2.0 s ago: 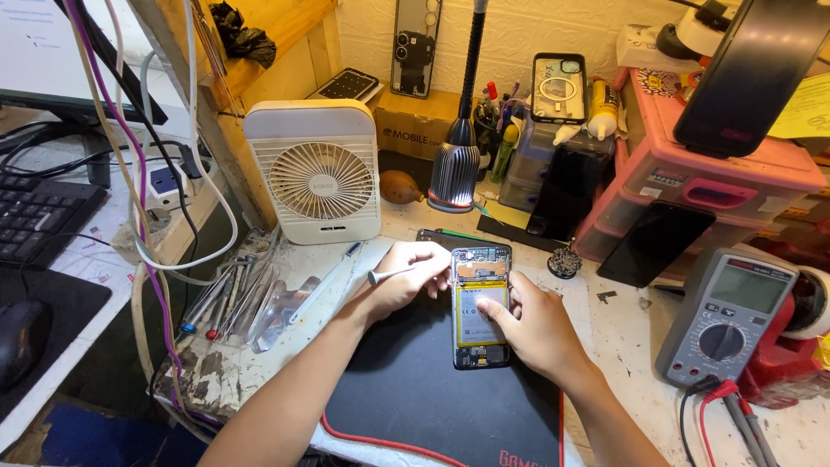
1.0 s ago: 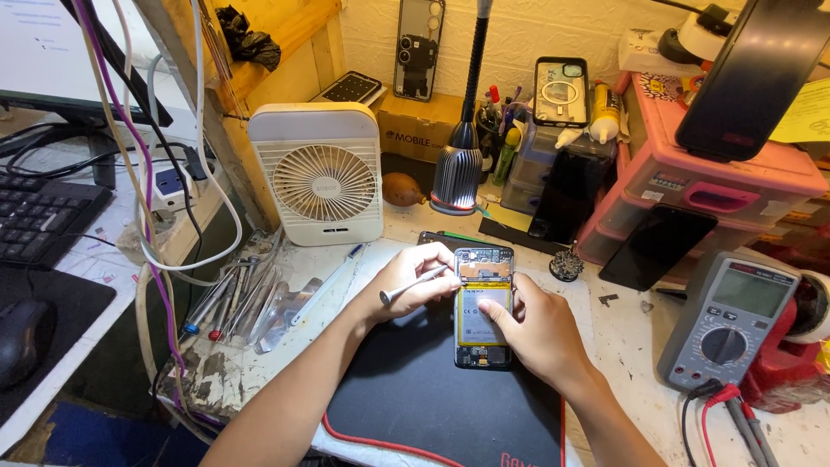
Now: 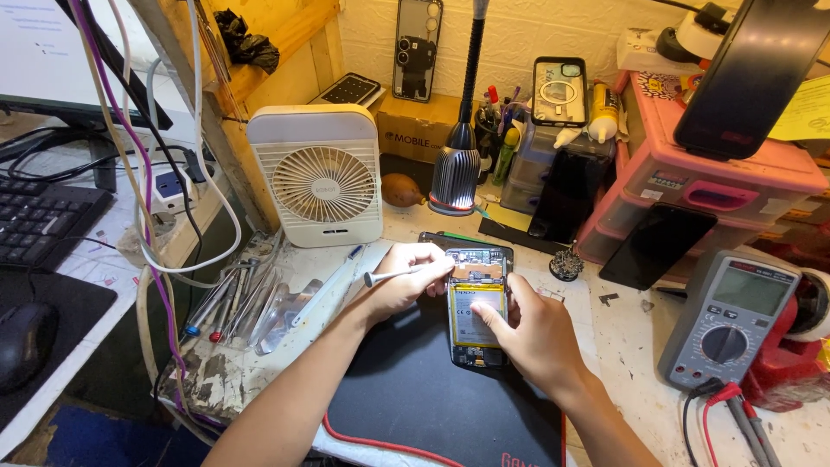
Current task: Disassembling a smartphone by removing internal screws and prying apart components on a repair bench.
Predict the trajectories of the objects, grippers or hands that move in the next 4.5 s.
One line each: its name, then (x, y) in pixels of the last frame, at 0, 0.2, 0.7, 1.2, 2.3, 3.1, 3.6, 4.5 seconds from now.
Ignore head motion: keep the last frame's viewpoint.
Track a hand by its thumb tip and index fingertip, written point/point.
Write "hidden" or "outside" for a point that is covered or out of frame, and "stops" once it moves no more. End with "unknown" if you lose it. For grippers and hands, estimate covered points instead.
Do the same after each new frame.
right hand: (476, 309)/(509, 314) (475, 309)/(506, 313) (470, 316)/(502, 314) stops

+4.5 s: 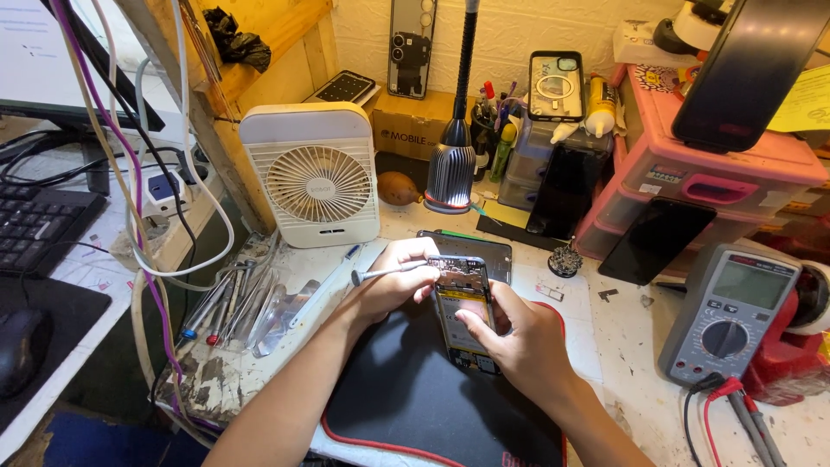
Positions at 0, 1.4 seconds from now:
right hand: (463, 317)/(499, 322) (462, 319)/(481, 305)

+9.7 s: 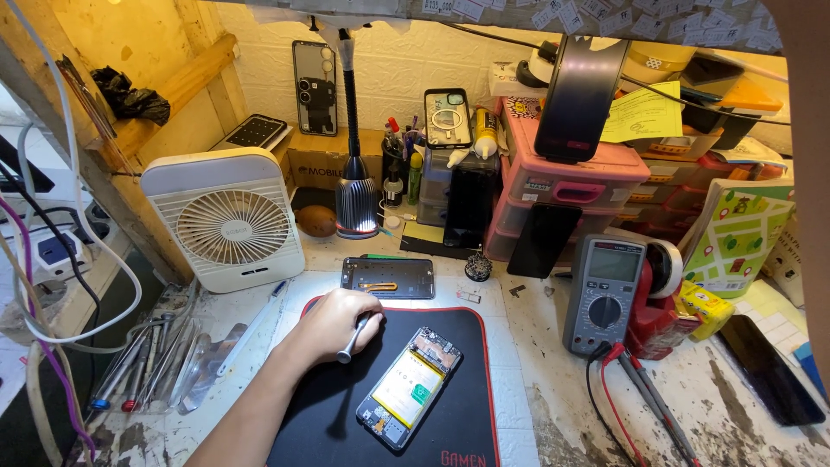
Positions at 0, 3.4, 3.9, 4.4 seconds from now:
silver precision screwdriver: (354, 337) (354, 332) (337, 322) (337, 314)
left hand: (375, 318)/(381, 322) (372, 315)/(377, 316) (341, 298)/(350, 300) (315, 303)/(349, 291)

